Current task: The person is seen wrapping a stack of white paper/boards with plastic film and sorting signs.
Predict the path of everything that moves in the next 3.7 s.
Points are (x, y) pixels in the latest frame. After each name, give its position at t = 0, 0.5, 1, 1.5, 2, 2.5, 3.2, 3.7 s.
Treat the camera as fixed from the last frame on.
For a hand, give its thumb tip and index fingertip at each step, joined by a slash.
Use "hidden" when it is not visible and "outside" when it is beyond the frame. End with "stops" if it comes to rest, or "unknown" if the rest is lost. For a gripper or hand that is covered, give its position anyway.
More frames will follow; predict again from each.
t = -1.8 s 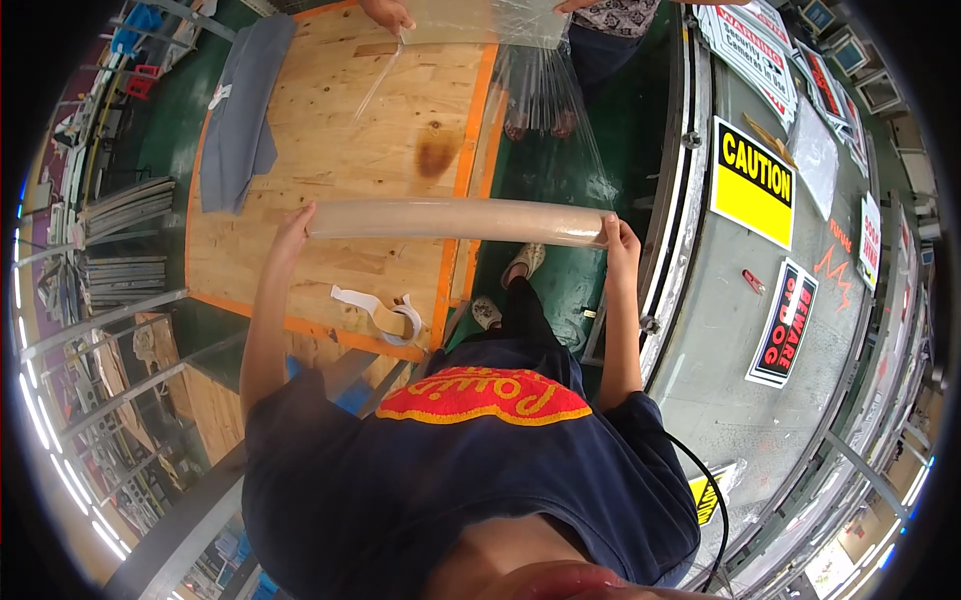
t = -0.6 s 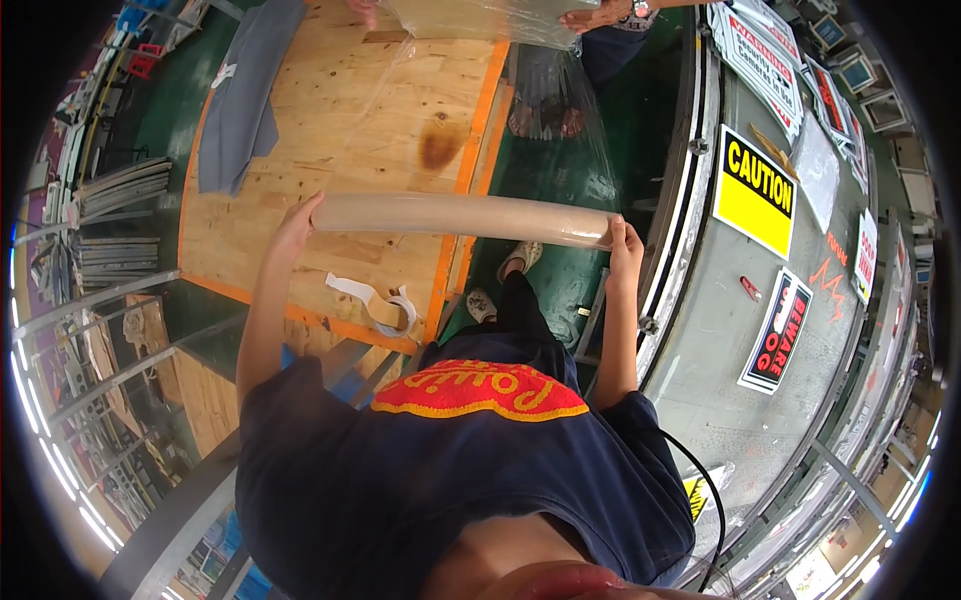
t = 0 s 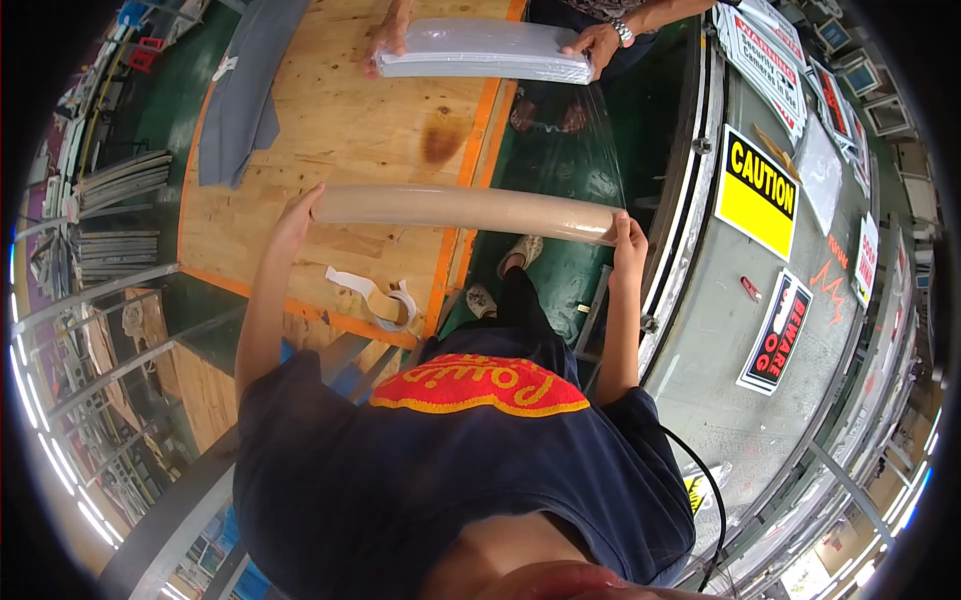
roll of clear plastic stretch film: (467, 207) (467, 206) (462, 208) (498, 219) (553, 186) (566, 161) (568, 163) (562, 181)
left hand: (321, 185)/(330, 192) (318, 180)/(328, 188) (317, 181)/(325, 189) (355, 174)/(367, 182) (406, 121)/(413, 130) (414, 91)/(419, 100) (418, 91)/(423, 103) (410, 112)/(416, 122)
right hand: (625, 214)/(611, 218) (624, 214)/(610, 218) (618, 216)/(604, 222) (655, 246)/(640, 250) (698, 247)/(684, 245) (709, 234)/(695, 234) (712, 235)/(698, 234) (706, 245)/(694, 240)

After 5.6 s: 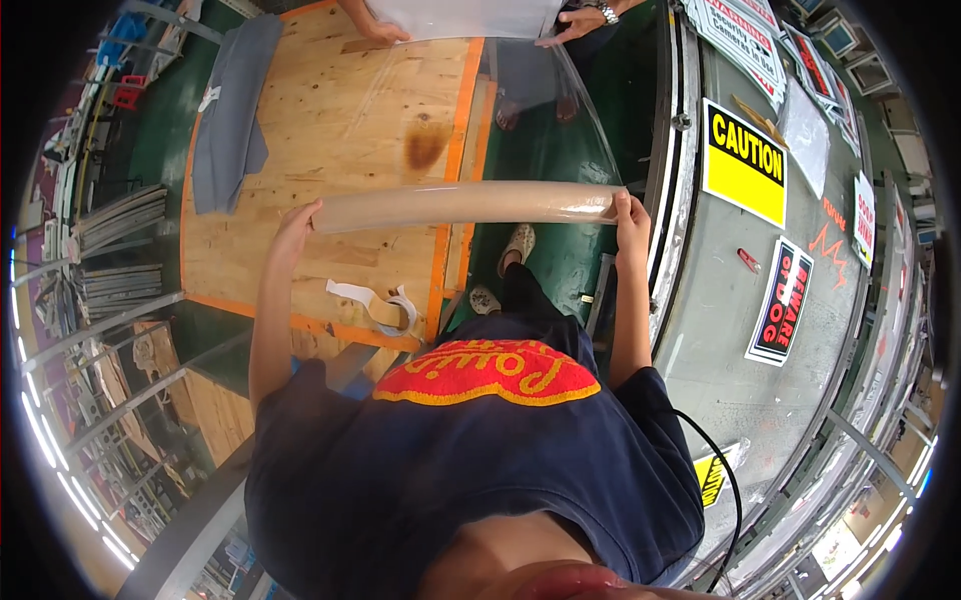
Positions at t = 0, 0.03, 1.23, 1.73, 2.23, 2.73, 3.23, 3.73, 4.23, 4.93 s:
roll of clear plastic stretch film: (468, 201) (468, 199) (468, 194) (468, 196) (476, 201) (529, 186) (560, 152) (577, 120) (582, 111) (573, 140)
left hand: (319, 201)/(328, 207) (318, 200)/(328, 206) (318, 192)/(326, 197) (317, 194)/(325, 198) (327, 195)/(335, 201) (383, 145)/(391, 154) (408, 103)/(415, 112) (421, 71)/(426, 81) (425, 61)/(429, 73) (401, 108)/(410, 115)
right hand: (622, 195)/(611, 199) (624, 193)/(613, 196) (624, 188)/(611, 192) (621, 190)/(610, 196) (628, 196)/(616, 198) (683, 222)/(669, 222) (707, 201)/(694, 201) (723, 172)/(711, 174) (725, 162)/(713, 165) (730, 188)/(720, 186)

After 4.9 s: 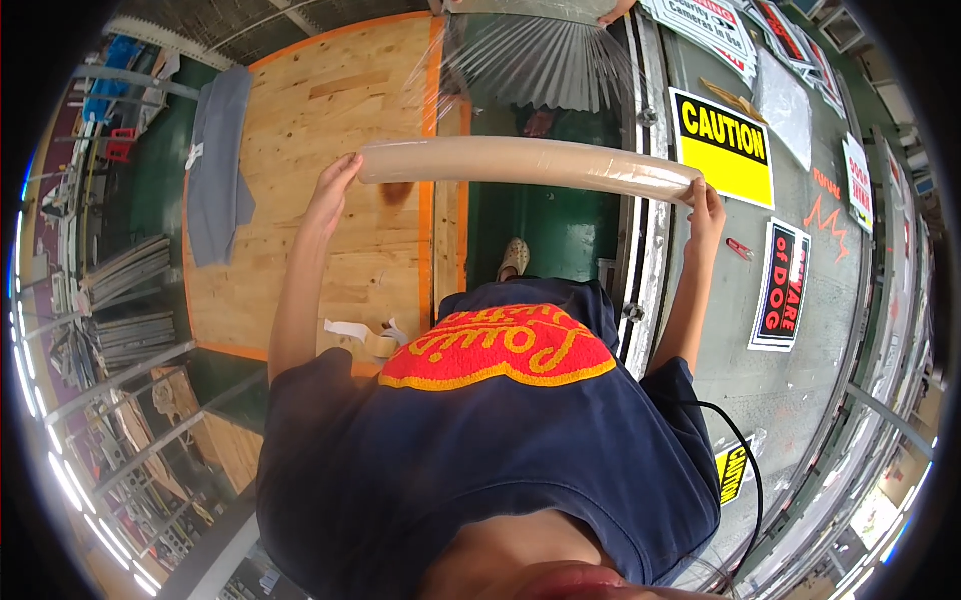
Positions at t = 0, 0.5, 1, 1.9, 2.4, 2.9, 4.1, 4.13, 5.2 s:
roll of clear plastic stretch film: (527, 160) (499, 191) (459, 230) (465, 245) stops
left hand: (359, 156)/(371, 160) (331, 207)/(340, 211) (292, 248)/(304, 247) (307, 263)/(318, 260) (308, 262)/(318, 261) (308, 263)/(321, 262) (303, 260)/(315, 261) stops
right hand: (700, 180)/(691, 179) (680, 179)/(669, 183) (642, 196)/(628, 204) (634, 206)/(621, 214) (632, 206)/(620, 214) (633, 206)/(621, 214) (627, 206)/(614, 214) stops

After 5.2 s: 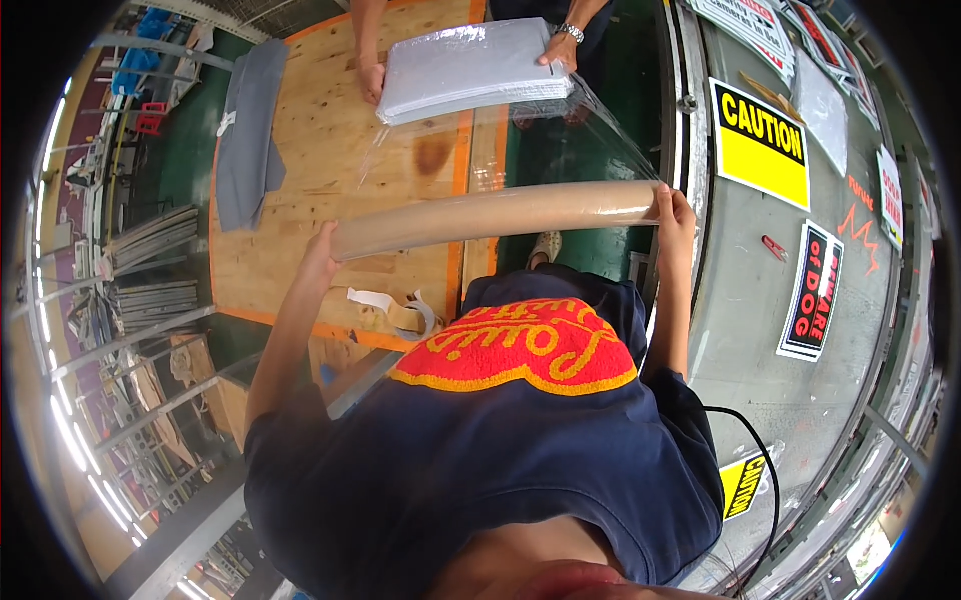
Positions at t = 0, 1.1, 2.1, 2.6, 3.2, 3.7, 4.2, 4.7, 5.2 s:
roll of clear plastic stretch film: (495, 211) (503, 212) (558, 166) (569, 148) (546, 163) (487, 180) (474, 186) stops
left hand: (332, 221)/(343, 223) (346, 219)/(359, 223) (393, 138)/(401, 144) (395, 118)/(404, 124) (365, 153)/(376, 156) (314, 198)/(326, 195) (309, 209)/(317, 208) (309, 207)/(320, 207) (316, 210)/(324, 211)
right hand: (664, 187)/(650, 195) (675, 185)/(662, 195) (734, 198)/(718, 201) (742, 187)/(725, 189) (722, 180)/(706, 189) (663, 157)/(649, 168) (635, 157)/(626, 171) stops

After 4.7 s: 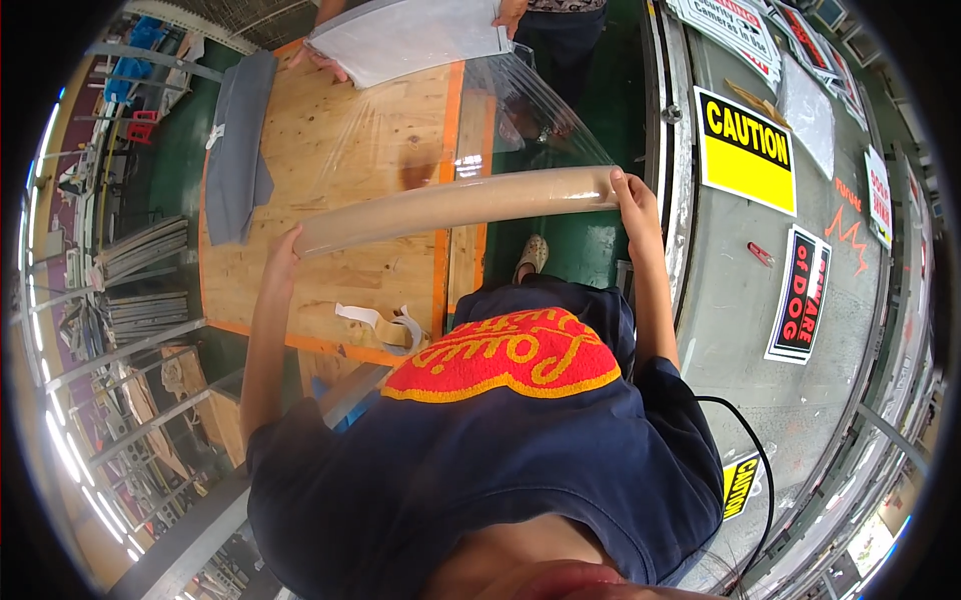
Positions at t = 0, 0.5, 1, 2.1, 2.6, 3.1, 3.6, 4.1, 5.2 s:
roll of clear plastic stretch film: (456, 202) (458, 203) (461, 202) (448, 200) (453, 216) (465, 233) (470, 232) (477, 218) (472, 236)
left hand: (296, 223)/(306, 223) (303, 227)/(311, 227) (307, 229)/(314, 228) (311, 228)/(319, 232) (328, 248)/(335, 251) (346, 264)/(352, 266) (360, 269)/(362, 272) stops
right hand: (617, 173)/(607, 182) (617, 172)/(609, 180) (620, 168)/(614, 177) (583, 156)/(582, 166) (583, 167)/(588, 175) (580, 180)/(586, 187) (578, 175)/(591, 180) (567, 160)/(584, 161) (576, 188)/(588, 190)

